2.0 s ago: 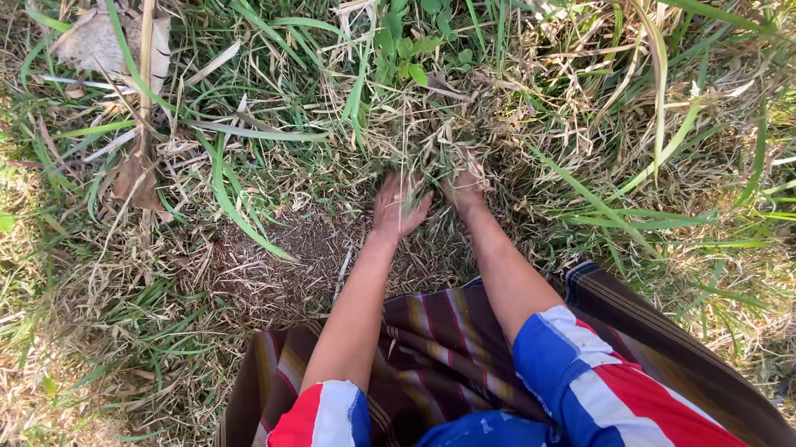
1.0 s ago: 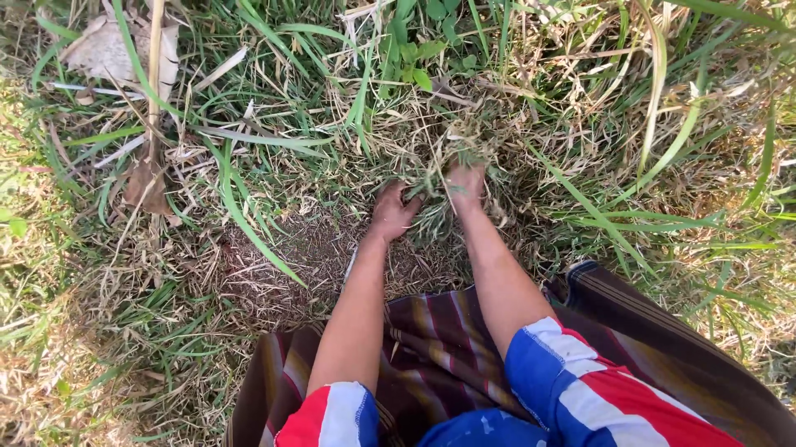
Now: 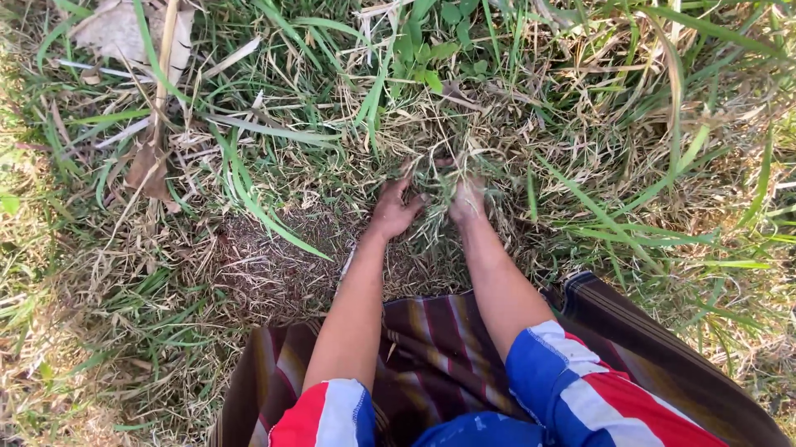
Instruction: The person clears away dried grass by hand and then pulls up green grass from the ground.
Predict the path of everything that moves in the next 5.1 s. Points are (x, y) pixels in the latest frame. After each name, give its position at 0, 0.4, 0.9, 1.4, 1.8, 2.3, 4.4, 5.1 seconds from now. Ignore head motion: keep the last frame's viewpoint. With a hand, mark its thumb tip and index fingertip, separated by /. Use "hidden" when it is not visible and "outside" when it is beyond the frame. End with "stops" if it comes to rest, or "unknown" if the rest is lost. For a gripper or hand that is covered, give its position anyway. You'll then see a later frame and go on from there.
clump of dried grass: (453, 184) (471, 173) (421, 176) (252, 222) (144, 271) outside hidden hidden
left hand: (427, 198)/(414, 169) (424, 199)/(417, 174) (428, 237)/(385, 171) (269, 265)/(230, 217) (159, 296)/(148, 285) (43, 386)/outside (351, 133)/(345, 97) (418, 226)/(422, 207)
right hand: (460, 161)/(447, 163) (478, 171)/(476, 166) (405, 153)/(407, 160) (245, 210)/(249, 200) (147, 273)/(121, 236) (48, 351)/outside (303, 198)/(309, 192) unknown

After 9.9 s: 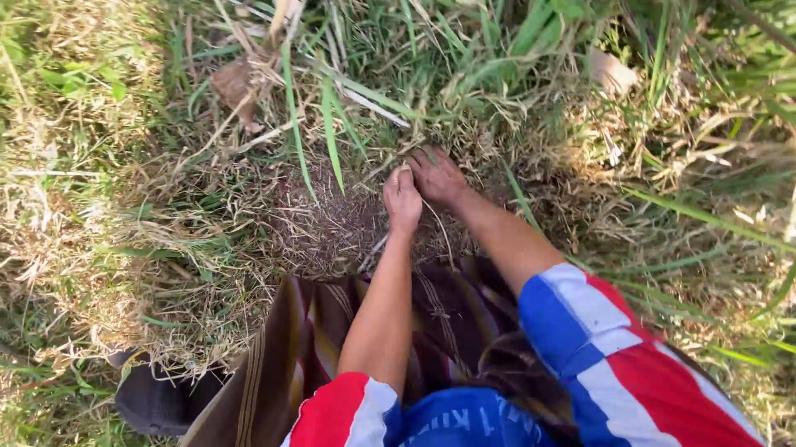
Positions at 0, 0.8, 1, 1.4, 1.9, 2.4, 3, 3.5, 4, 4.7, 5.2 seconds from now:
left hand: (404, 171)/(404, 166) (396, 176)/(397, 179) (391, 169)/(394, 176) (394, 173)/(393, 171) (390, 151)/(383, 152) (394, 180)/(376, 175) (391, 172)/(390, 178) (386, 170)/(378, 166) (375, 164)/(373, 169) (395, 165)/(388, 174) (382, 163)/(382, 168)
right hand: (412, 177)/(403, 154) (418, 163)/(419, 164) (408, 174)/(412, 176) (422, 187)/(429, 199) (413, 195)/(417, 199) (413, 175)/(402, 162) (411, 180)/(403, 170) (401, 184)/(406, 181) (414, 187)/(413, 170) (417, 182)/(412, 176) (397, 239)/(396, 229)

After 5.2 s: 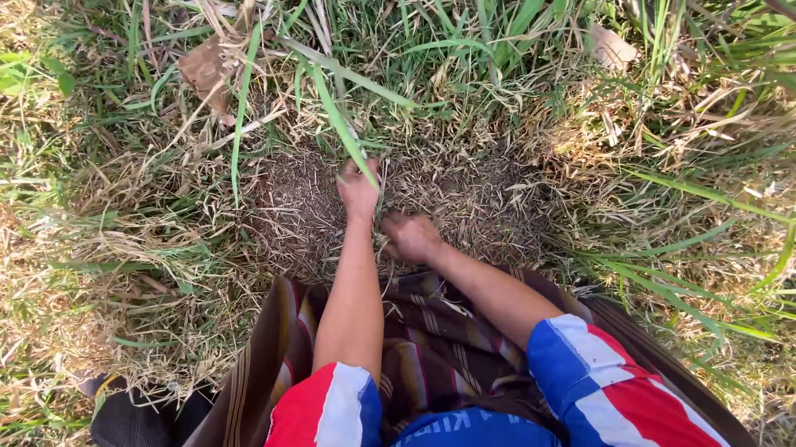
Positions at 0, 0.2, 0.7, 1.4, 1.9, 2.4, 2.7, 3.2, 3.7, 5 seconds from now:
bunch of green grass: hidden hidden hidden hidden (428, 113) (405, 189) (391, 182) (431, 129) (383, 164) (381, 191)
left hand: (373, 158)/(374, 163) (361, 162)/(362, 167) (393, 164)/(390, 169) (368, 162)/(366, 166) (383, 169)/(382, 175) (374, 157)/(369, 164) (369, 168)/(369, 173) (382, 167)/(381, 168) (359, 162)/(361, 157) (368, 184)/(367, 166)
right hand: (394, 237)/(392, 226) (410, 185)/(406, 169) (428, 164)/(427, 145) (423, 192)/(413, 168) (423, 136)/(421, 124) (413, 193)/(409, 177) (403, 166)/(395, 154) (422, 136)/(424, 131) (409, 170)/(397, 148) (401, 181)/(386, 168)

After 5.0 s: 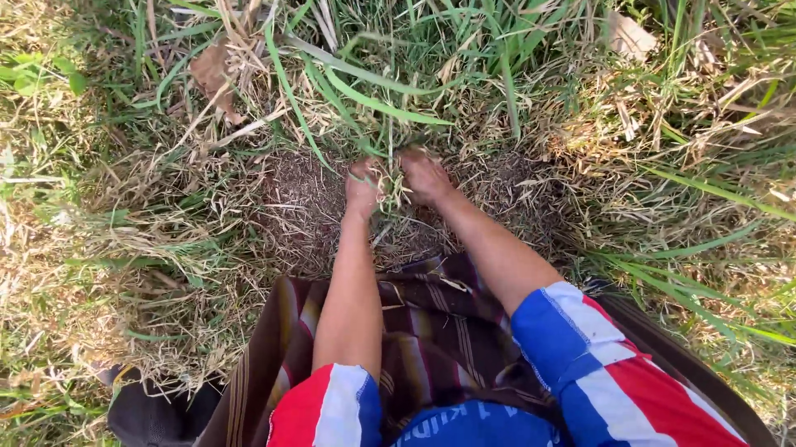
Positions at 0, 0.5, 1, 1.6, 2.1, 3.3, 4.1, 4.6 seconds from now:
bunch of green grass: (392, 184) (405, 211) (407, 154) (429, 135) (394, 155) (429, 155) (425, 225) (421, 197)
left hand: (378, 177)/(377, 159) (395, 162)/(396, 161) (394, 140)/(381, 128) (395, 156)/(377, 153) (373, 160)/(376, 153) (422, 173)/(422, 162) (435, 179)/(427, 174) (414, 196)/(411, 192)
right hand: (412, 173)/(397, 161) (441, 198)/(434, 200) (438, 144)/(421, 120) (430, 115)/(443, 112) (432, 164)/(413, 139) (459, 150)/(466, 149) (448, 236)/(438, 223) (433, 200)/(423, 187)

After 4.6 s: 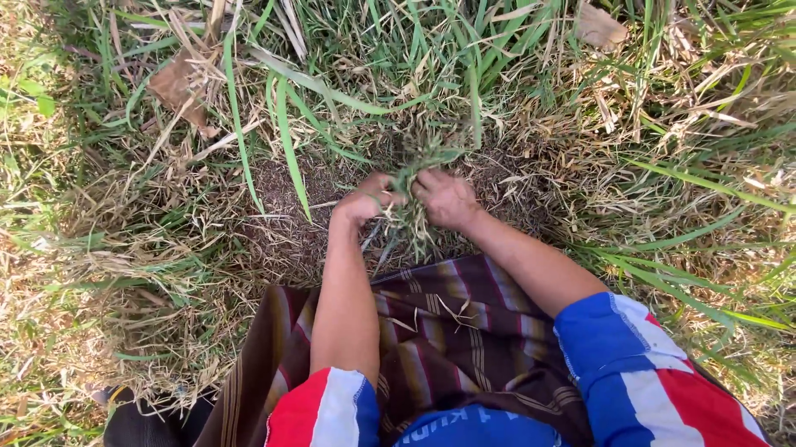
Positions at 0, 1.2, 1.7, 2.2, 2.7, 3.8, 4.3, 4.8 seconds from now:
bunch of green grass: (410, 199) (418, 194) (401, 180) (415, 174) (414, 195) (406, 217) (449, 225) (426, 207)
left hand: (403, 198)/(401, 193) (397, 145)/(400, 144) (373, 146)/(375, 141) (410, 137)/(399, 123) (408, 154)/(396, 138) (426, 229)/(417, 169) (425, 249)/(442, 198) (318, 219)/(336, 186)
right hand: (423, 201)/(412, 188) (451, 191)/(445, 171) (430, 168)/(425, 146) (432, 175)/(423, 162) (425, 196)/(429, 190) (393, 228)/(405, 171) (465, 220)/(446, 194) (415, 222)/(463, 187)

